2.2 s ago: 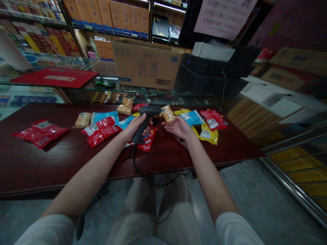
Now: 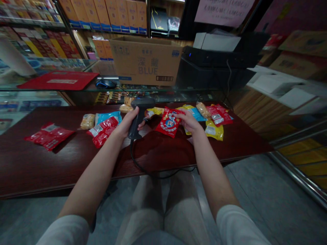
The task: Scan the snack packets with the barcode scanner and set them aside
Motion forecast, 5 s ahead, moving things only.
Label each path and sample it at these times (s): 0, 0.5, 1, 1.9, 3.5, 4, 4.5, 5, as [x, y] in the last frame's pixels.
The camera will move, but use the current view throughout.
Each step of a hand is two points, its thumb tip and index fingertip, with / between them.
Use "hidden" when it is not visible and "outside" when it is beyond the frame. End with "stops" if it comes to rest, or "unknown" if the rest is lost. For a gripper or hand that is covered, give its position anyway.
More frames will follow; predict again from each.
black barcode scanner: [139, 112] [145, 115] [148, 118] [156, 125] [137, 110] [140, 116] [140, 115] [135, 111]
red snack packet with cartoon logo: [170, 122] [174, 116] [195, 123] [186, 122] [230, 101] [216, 113] [216, 118] [216, 118]
yellow snack packet: [153, 112] [153, 112] [153, 112] [153, 112] [153, 112] [153, 112] [153, 112] [152, 119]
left hand: [140, 105]/[147, 112] [146, 112]/[153, 121] [149, 113]/[155, 119] [155, 123]/[165, 128] [137, 104]/[142, 110] [145, 110]/[145, 116] [142, 108]/[146, 115] [136, 102]/[145, 109]
right hand: [174, 116]/[177, 113] [180, 110]/[182, 107] [202, 103]/[193, 104] [193, 105]/[185, 107] [242, 105]/[247, 102] [225, 119]/[225, 115] [171, 119]/[173, 117] [159, 123]/[165, 115]

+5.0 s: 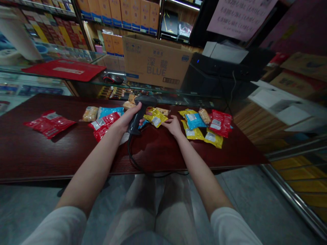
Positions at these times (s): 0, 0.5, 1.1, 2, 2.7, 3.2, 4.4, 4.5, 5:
black barcode scanner: [140, 110] [141, 111] [147, 115] [144, 112] [149, 119] [142, 112] [147, 114] [147, 115] [142, 111]
yellow snack packet: [156, 119] [164, 115] [175, 109] [205, 105] [218, 115] stops
clear-wrapped tan pastry: [162, 112] [162, 112] [162, 112] [162, 112] [162, 112] [163, 114] [167, 113] [167, 113] [176, 109]
left hand: [142, 101]/[149, 108] [144, 104]/[151, 111] [151, 110]/[154, 117] [148, 105]/[149, 112] [154, 112]/[154, 120] [141, 103]/[149, 113] [150, 109]/[152, 120] [150, 109]/[153, 121] [145, 104]/[149, 113]
right hand: [161, 124]/[167, 117] [169, 120]/[173, 118] [175, 121]/[178, 114] [210, 113]/[213, 102] [189, 114]/[189, 110] [163, 118]/[165, 113] [166, 114]/[166, 114] [166, 113]/[166, 113] [177, 109]/[181, 105]

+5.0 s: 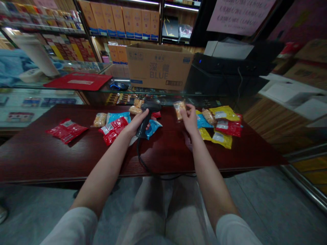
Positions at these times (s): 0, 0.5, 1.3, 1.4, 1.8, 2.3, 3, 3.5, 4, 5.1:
black barcode scanner: [147, 114] [158, 122] [152, 117] [150, 116] [154, 118] [158, 121] [137, 108] [138, 114] [137, 112] [154, 117]
clear-wrapped tan pastry: [180, 110] [214, 109] [205, 116] stops
light blue snack packet: [153, 128] [161, 133] [164, 133] [164, 133] [183, 122] [185, 122] [218, 105] [217, 113] [220, 110] [220, 110]
small red snack packet: [156, 114] [156, 114] [156, 114] [156, 114] [156, 114] [156, 114] [156, 114] [156, 114] [153, 107] [183, 108]
left hand: [150, 108]/[154, 116] [159, 115]/[163, 123] [153, 109]/[159, 119] [150, 107]/[157, 116] [156, 111]/[163, 120] [160, 116]/[164, 124] [140, 102]/[142, 108] [143, 109]/[144, 115] [138, 105]/[143, 113] [156, 114]/[159, 120]
right hand: [181, 110]/[185, 106] [218, 109]/[219, 102] [169, 130]/[172, 129] [170, 130]/[173, 129] [189, 117]/[193, 117] [190, 117]/[194, 116] [225, 99]/[234, 96] [223, 104]/[229, 96] [153, 113]/[159, 113] [174, 121]/[177, 115]

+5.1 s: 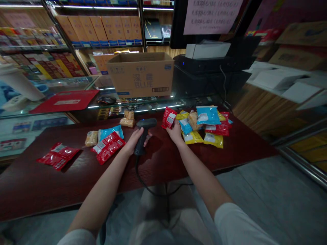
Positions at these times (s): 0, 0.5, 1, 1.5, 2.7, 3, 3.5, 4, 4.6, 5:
black barcode scanner: [144, 130] [147, 131] [147, 132] [139, 127] [137, 127] [137, 126] [132, 125] [119, 124] stops
small red snack packet: [169, 118] [167, 118] [166, 119] [186, 104] [196, 109] [188, 110] [183, 110] stops
clear-wrapped tan pastry: [129, 115] [129, 115] [129, 115] [129, 115] [129, 115] [129, 115] [129, 115] [129, 115] [133, 117] [150, 114]
left hand: [144, 127]/[149, 131] [147, 129]/[152, 133] [146, 130]/[153, 133] [137, 124]/[146, 130] [136, 124]/[145, 131] [136, 123]/[144, 130] [130, 122]/[140, 128] [120, 118]/[126, 125] [117, 118]/[125, 125] [118, 117]/[127, 123]
right hand: [166, 127]/[169, 120] [166, 128]/[167, 119] [165, 129]/[166, 119] [187, 113]/[192, 101] [196, 109]/[201, 106] [189, 105]/[195, 109] [184, 109]/[188, 110] [148, 124]/[146, 120] [132, 119]/[135, 118] [158, 111]/[159, 113]

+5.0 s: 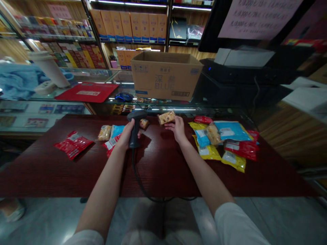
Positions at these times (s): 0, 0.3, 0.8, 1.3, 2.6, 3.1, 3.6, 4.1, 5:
black barcode scanner: [135, 123] [141, 126] [154, 133] [158, 137] [133, 125] [145, 125] [121, 121] [129, 122] [153, 135]
clear-wrapped tan pastry: [167, 118] [188, 126] [194, 133] [187, 137] [186, 124] [188, 127] [189, 131] stops
clear-wrapped tan pastry: [144, 124] [144, 124] [144, 124] [144, 124] [144, 124] [144, 124] [144, 124] [145, 121] [177, 128]
red snack packet with cartoon logo: [111, 146] [111, 146] [111, 146] [111, 146] [111, 146] [140, 147] [134, 147] stops
light blue snack packet: [118, 131] [118, 131] [118, 131] [118, 131] [118, 131] [118, 131] [118, 131] [133, 130] [124, 132]
left hand: [135, 116]/[142, 124] [141, 120]/[148, 128] [153, 129]/[160, 134] [160, 134]/[164, 143] [132, 120]/[140, 127] [142, 118]/[151, 123] [118, 113]/[129, 122] [126, 114]/[137, 122] [153, 131]/[158, 138]
right hand: [174, 115]/[175, 118] [195, 123]/[191, 124] [204, 121]/[186, 122] [192, 121]/[175, 124] [182, 125]/[186, 121] [180, 127]/[185, 121] [153, 131]/[152, 122] [149, 128]/[150, 122] [179, 136]/[178, 130]

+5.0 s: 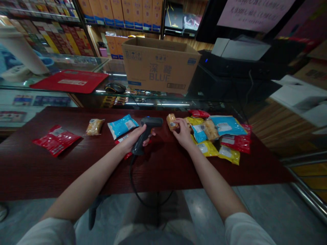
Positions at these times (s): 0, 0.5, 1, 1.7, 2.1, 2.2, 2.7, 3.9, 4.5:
black barcode scanner: [147, 129] [146, 130] [137, 125] [130, 119] [129, 119] [129, 119] [135, 122] [121, 116] [140, 124]
clear-wrapped tan pastry: [172, 122] [174, 120] [190, 119] [191, 120] [191, 120] [191, 120] [191, 120] hidden hidden
red snack packet with cartoon logo: [124, 146] [124, 146] [124, 146] [145, 138] [147, 138] [151, 137] [173, 121] [205, 112] [201, 116]
light blue snack packet: [123, 126] [123, 126] [123, 126] [123, 126] [123, 126] [123, 126] [123, 126] [128, 126] [146, 133]
left hand: [147, 124]/[152, 132] [148, 125]/[150, 132] [138, 116]/[144, 126] [128, 112]/[138, 120] [127, 112]/[137, 120] [127, 112]/[137, 119] [133, 117]/[141, 124] [120, 110]/[129, 117] [140, 117]/[148, 128]
right hand: [174, 130]/[173, 124] [176, 128]/[175, 120] [188, 124]/[194, 114] [158, 137]/[161, 137] [152, 142]/[159, 135] [155, 140]/[161, 134] [175, 123]/[181, 118] [206, 115]/[214, 105] [188, 121]/[184, 118]

